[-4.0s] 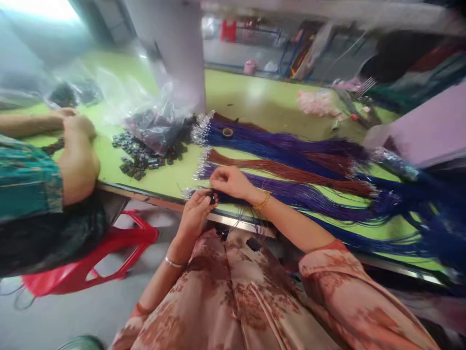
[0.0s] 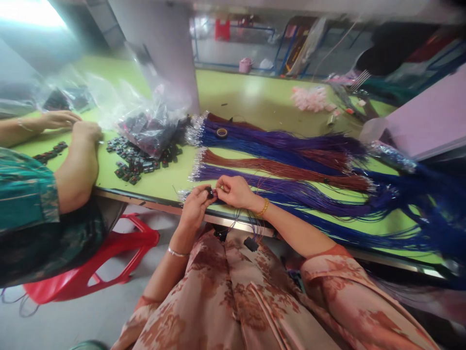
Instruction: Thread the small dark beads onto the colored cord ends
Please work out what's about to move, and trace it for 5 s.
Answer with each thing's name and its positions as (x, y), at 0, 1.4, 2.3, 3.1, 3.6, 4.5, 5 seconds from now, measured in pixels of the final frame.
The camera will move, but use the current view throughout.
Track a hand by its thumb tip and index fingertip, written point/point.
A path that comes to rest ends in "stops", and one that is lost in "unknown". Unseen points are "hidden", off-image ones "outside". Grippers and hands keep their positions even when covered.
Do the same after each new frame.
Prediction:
thin blue wire: hidden hidden (240, 205) (240, 210) (238, 215) hidden hidden
left hand: (208, 191)/(208, 187) (190, 201)/(194, 192) unknown
right hand: (217, 191)/(218, 191) (212, 192)/(211, 191) (204, 188)/(204, 188) (208, 197)/(207, 198) (205, 200)/(205, 202) (222, 170)/(222, 171) (201, 180)/(202, 181)

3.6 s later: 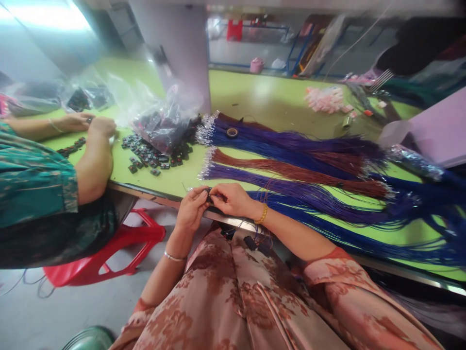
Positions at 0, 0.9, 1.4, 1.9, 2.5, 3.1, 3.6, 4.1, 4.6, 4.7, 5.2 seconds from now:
small black connector housing: (208, 196) (211, 191) (211, 191) (215, 191) (217, 192) (218, 192) (222, 186) stops
thin purple wire: hidden (266, 185) (259, 187) (257, 201) (257, 211) (256, 212) hidden hidden hidden hidden hidden
left hand: (208, 193)/(206, 188) (211, 189)/(210, 185) (210, 188)/(209, 184) (213, 188)/(213, 182) (218, 189)/(214, 185) (220, 190)/(215, 185) (223, 183)/(221, 179) stops
right hand: (214, 198)/(214, 200) (232, 169)/(232, 170) (211, 177)/(212, 179) (221, 191)/(225, 194) (221, 192)/(223, 195) (220, 193)/(221, 195) (232, 160)/(232, 161) (234, 159)/(233, 159) (233, 156)/(232, 157) (232, 158)/(232, 158) (238, 156)/(238, 157)

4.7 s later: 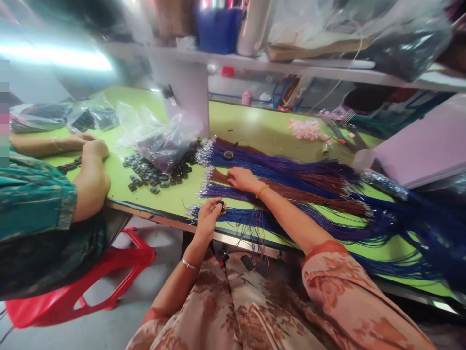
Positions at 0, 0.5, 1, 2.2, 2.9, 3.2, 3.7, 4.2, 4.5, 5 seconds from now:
small black connector housing: hidden hidden hidden hidden hidden hidden hidden (166, 192) (182, 197) (211, 207)
thin brown wire: hidden (266, 184) (259, 188) (264, 207) (263, 209) hidden hidden hidden hidden hidden
left hand: (223, 205)/(221, 200) (223, 205)/(221, 201) (222, 205)/(221, 201) (222, 203)/(220, 199) (225, 206)/(222, 202) (246, 234)/(248, 227) (208, 219)/(210, 212) (168, 194)/(166, 190) (183, 199)/(179, 191) (211, 205)/(211, 197)
right hand: (230, 178)/(229, 178) (235, 176)/(235, 177) (216, 185)/(216, 185) (229, 206)/(229, 210) (229, 208)/(229, 211) (234, 196)/(232, 201) (220, 206)/(221, 208) (218, 203)/(217, 205) (214, 207)/(214, 208) (223, 210)/(225, 211)

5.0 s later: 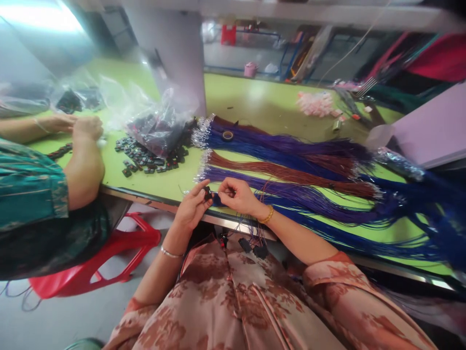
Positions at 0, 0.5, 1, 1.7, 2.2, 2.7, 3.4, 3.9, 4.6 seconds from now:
small black connector housing: (208, 193) (211, 195) (211, 197) (209, 200) (211, 201) (215, 201) (216, 205) (218, 202) (218, 196)
thin blue wire: (253, 208) (252, 211) (248, 216) hidden hidden hidden hidden hidden hidden
thin purple wire: hidden hidden hidden hidden hidden hidden (267, 190) (260, 189) (259, 205)
left hand: (207, 191)/(208, 182) (209, 192)/(211, 186) (211, 196)/(208, 192) (211, 200)/(209, 195) (217, 200)/(213, 197) (217, 197)/(216, 192) (219, 203)/(220, 199) (220, 202)/(219, 199) (217, 194)/(215, 188)
right hand: (220, 196)/(222, 196) (220, 198)/(221, 199) (216, 199)/(217, 202) (225, 191)/(223, 193) (230, 176)/(230, 177) (230, 175)/(230, 175) (233, 172)/(233, 174) (210, 170)/(211, 172) (227, 195)/(229, 198)

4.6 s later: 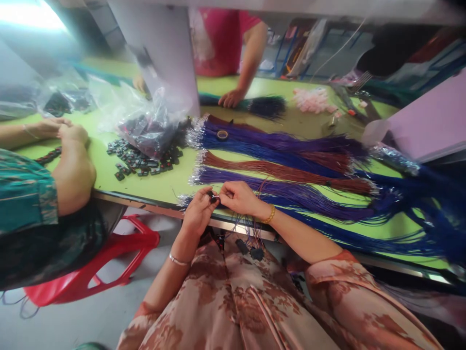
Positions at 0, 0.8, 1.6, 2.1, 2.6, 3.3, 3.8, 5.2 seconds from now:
thin purple wire: (255, 206) (251, 215) hidden hidden hidden hidden hidden hidden
thin brown wire: hidden hidden (257, 169) (259, 168) (256, 169) (263, 185) (262, 190) hidden
left hand: (211, 196)/(210, 189) (215, 197)/(211, 192) (215, 191)/(213, 189) (215, 192)/(213, 189) (215, 193)/(213, 191) (215, 192)/(213, 187) (221, 196)/(217, 191) (158, 176)/(162, 170)
right hand: (222, 197)/(224, 200) (220, 199)/(221, 202) (222, 164)/(221, 166) (221, 157)/(220, 158) (208, 161)/(208, 163) (223, 193)/(224, 194) (224, 196)/(225, 198) (206, 195)/(208, 197)

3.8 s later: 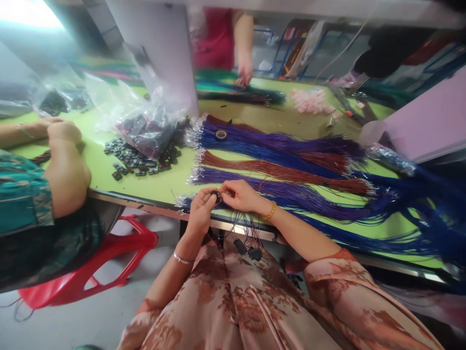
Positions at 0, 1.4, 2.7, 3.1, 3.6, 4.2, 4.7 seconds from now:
small black connector housing: hidden (154, 170) (199, 193) (200, 196) (203, 199) (204, 193) (206, 196)
thin blue wire: hidden hidden (245, 204) (243, 208) (242, 213) hidden hidden
left hand: (219, 196)/(216, 191) (156, 176)/(159, 169) (199, 190)/(199, 185) (200, 193)/(200, 186) (203, 196)/(200, 192) (205, 191)/(203, 187) (205, 193)/(204, 188)
right hand: (223, 196)/(223, 198) (205, 195)/(207, 197) (211, 196)/(212, 197) (209, 198)/(211, 200) (207, 202)/(209, 205) (224, 176)/(223, 177) (220, 176)/(220, 176)

